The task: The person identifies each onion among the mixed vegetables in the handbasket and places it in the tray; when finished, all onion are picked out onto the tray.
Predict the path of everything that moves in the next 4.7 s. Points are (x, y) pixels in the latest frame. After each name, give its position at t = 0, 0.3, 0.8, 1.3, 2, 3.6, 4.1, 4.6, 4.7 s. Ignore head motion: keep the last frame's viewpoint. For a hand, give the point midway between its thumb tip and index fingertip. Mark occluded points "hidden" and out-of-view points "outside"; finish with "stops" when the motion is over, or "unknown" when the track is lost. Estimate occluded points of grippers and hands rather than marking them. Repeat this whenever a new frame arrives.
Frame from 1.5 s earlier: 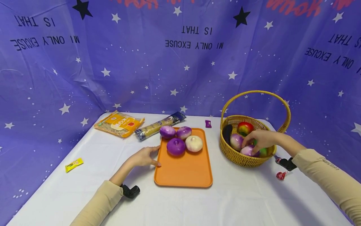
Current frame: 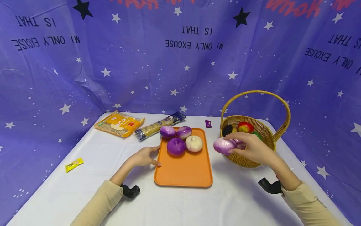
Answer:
large pale purple onion: (225, 146) (206, 152) (186, 160) (180, 161) stops
right hand: (227, 147) (208, 154) (186, 160) (181, 161) (183, 161) (228, 136) (233, 135) (234, 140) (234, 140)

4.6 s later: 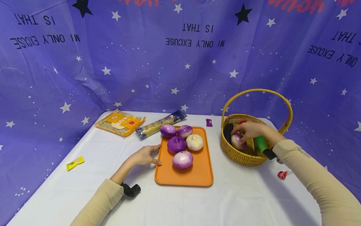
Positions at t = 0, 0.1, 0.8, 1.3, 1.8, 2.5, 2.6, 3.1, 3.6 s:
purple and white onion: (239, 141) (238, 141) (242, 136) (242, 129) (237, 128) (217, 147) (215, 150) (203, 155) (201, 155)
right hand: (235, 139) (235, 139) (238, 134) (241, 128) (238, 129) (217, 148) (214, 151) (201, 155) (198, 155)

